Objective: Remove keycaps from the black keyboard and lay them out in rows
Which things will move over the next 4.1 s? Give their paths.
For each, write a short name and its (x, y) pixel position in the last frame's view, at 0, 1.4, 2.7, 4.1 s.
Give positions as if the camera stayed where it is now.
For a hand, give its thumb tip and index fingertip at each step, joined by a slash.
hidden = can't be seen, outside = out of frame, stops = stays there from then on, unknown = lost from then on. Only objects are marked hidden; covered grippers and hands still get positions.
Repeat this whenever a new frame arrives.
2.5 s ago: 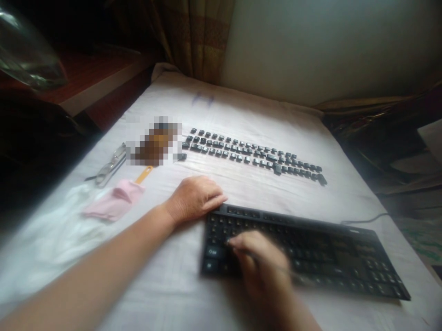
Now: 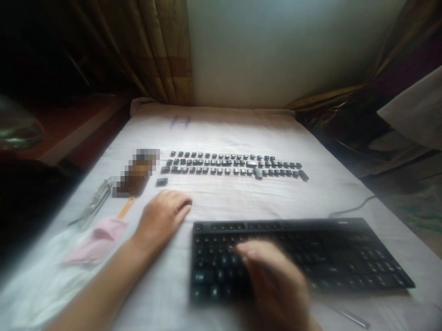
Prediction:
wire keycap puller: (266, 271) (266, 272) (292, 259) (231, 249)
left hand: (188, 205)/(191, 202) (172, 185)/(174, 178) (175, 213)/(180, 204) (206, 288)/(192, 235)
right hand: (252, 259)/(245, 257) (250, 261)/(243, 257) (271, 252)/(272, 248) (226, 256)/(220, 261)

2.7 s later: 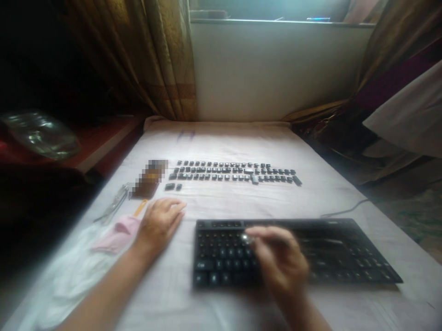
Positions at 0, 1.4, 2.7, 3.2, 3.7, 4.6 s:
wire keycap puller: (273, 242) (227, 239) (258, 248) (255, 296) (259, 262) (251, 237)
black keycap: hidden hidden (235, 258) (223, 270) (200, 241) (201, 245)
left hand: (181, 213)/(185, 205) (208, 280)/(195, 232) (213, 279)/(202, 242) (219, 266)/(221, 258) (203, 244)/(203, 230) (198, 251)/(202, 237)
right hand: (259, 240)/(259, 236) (224, 246)/(218, 250) (243, 248)/(239, 248) (236, 281)/(225, 281) (264, 241)/(248, 234) (205, 249)/(204, 243)

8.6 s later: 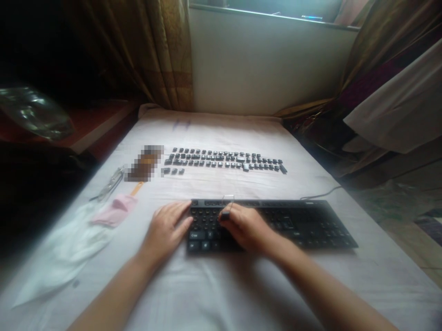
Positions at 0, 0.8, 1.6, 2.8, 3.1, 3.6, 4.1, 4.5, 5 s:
wire keycap puller: (226, 212) (246, 206) (235, 224) (231, 231) (241, 227) (255, 213) stops
black keycap: hidden (228, 222) (212, 229) (210, 234) (222, 270) (222, 270) (221, 252) (221, 238) (205, 231)
left hand: (189, 217)/(190, 203) (189, 216)/(194, 203) (209, 234)/(211, 228) (204, 238)/(210, 230) (187, 216)/(189, 210) (181, 213)/(184, 208) (181, 214)/(184, 207) (209, 250)/(213, 236) (199, 238)/(208, 221)
right hand: (223, 219)/(221, 225) (232, 214)/(229, 216) (221, 228)/(215, 233) (219, 234)/(211, 239) (237, 216)/(225, 213) (261, 211)/(247, 207) (227, 262)/(224, 270) (224, 238)/(220, 254) (202, 231)/(206, 251)

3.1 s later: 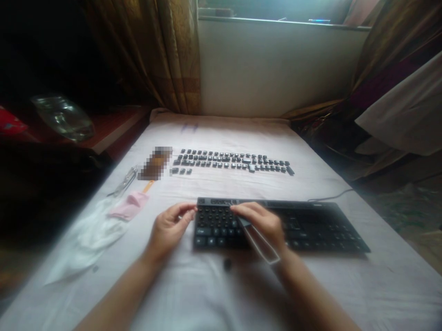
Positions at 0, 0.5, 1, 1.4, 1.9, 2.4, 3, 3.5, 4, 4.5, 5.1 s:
wire keycap puller: (247, 225) (260, 212) (261, 212) (261, 212) (261, 212) (261, 212) hidden hidden hidden hidden (265, 204)
black keycap: (227, 265) (227, 265) (227, 247) (226, 234) (212, 227) (199, 216) (200, 171) (196, 172) stops
left hand: (194, 212)/(196, 207) (189, 210)/(191, 206) (189, 210)/(192, 205) (215, 244)/(219, 231) (205, 233)/(215, 217) (199, 219)/(208, 215) (175, 198)/(178, 194) (173, 197)/(174, 194) (176, 200)/(177, 195) (182, 203)/(181, 199) (187, 206)/(184, 200)
right hand: (242, 214)/(231, 211) (267, 210)/(253, 206) (232, 258)/(229, 266) (229, 233)/(225, 248) (209, 225)/(212, 245) (204, 219)/(198, 213) (201, 177)/(200, 174) (197, 175)/(197, 171) (218, 174)/(214, 174) (265, 201)/(251, 203) (267, 204)/(260, 204)

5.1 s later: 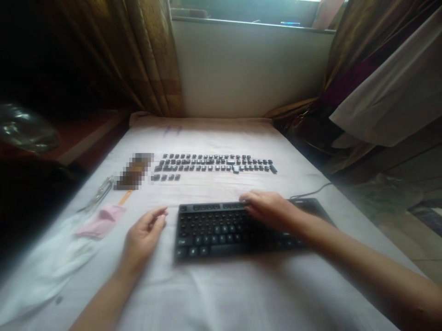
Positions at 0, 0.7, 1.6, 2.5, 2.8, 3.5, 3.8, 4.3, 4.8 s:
wire keycap puller: (247, 206) (227, 208) (232, 208) (213, 228) (220, 231) (234, 220) hidden hidden hidden
black keycap: hidden hidden hidden (196, 230) (193, 227) (191, 228) (190, 226) (186, 228) (188, 189)
left hand: (166, 216)/(165, 209) (176, 224)/(180, 209) (177, 224)/(182, 208) (192, 236)/(196, 228) (189, 235)/(192, 223) (188, 234)/(190, 224) (186, 234)/(189, 221) (184, 234)/(191, 224) (171, 219)/(174, 207)
right hand: (249, 206)/(243, 207) (219, 221)/(217, 221) (221, 215)/(221, 219) (201, 230)/(193, 233) (216, 220)/(204, 218) (237, 211)/(226, 210) (240, 210)/(227, 208) (188, 228)/(186, 227) (190, 194)/(189, 191)

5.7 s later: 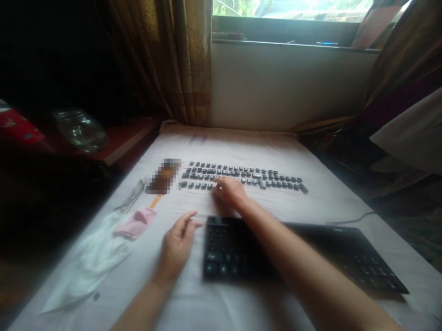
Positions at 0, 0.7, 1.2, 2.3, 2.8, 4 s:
wire keycap puller: hidden hidden (269, 235) (267, 238) (271, 239) (263, 262)
left hand: (194, 221)/(195, 213) (197, 223)/(197, 217) (198, 225)/(197, 217) (205, 230)/(206, 221) (233, 285)/(231, 232) (230, 258)/(228, 243)
right hand: (216, 187)/(213, 183) (269, 231)/(260, 229) (275, 224)/(269, 229) (259, 242)/(257, 247) (265, 244)/(260, 247) (245, 253)/(237, 252)

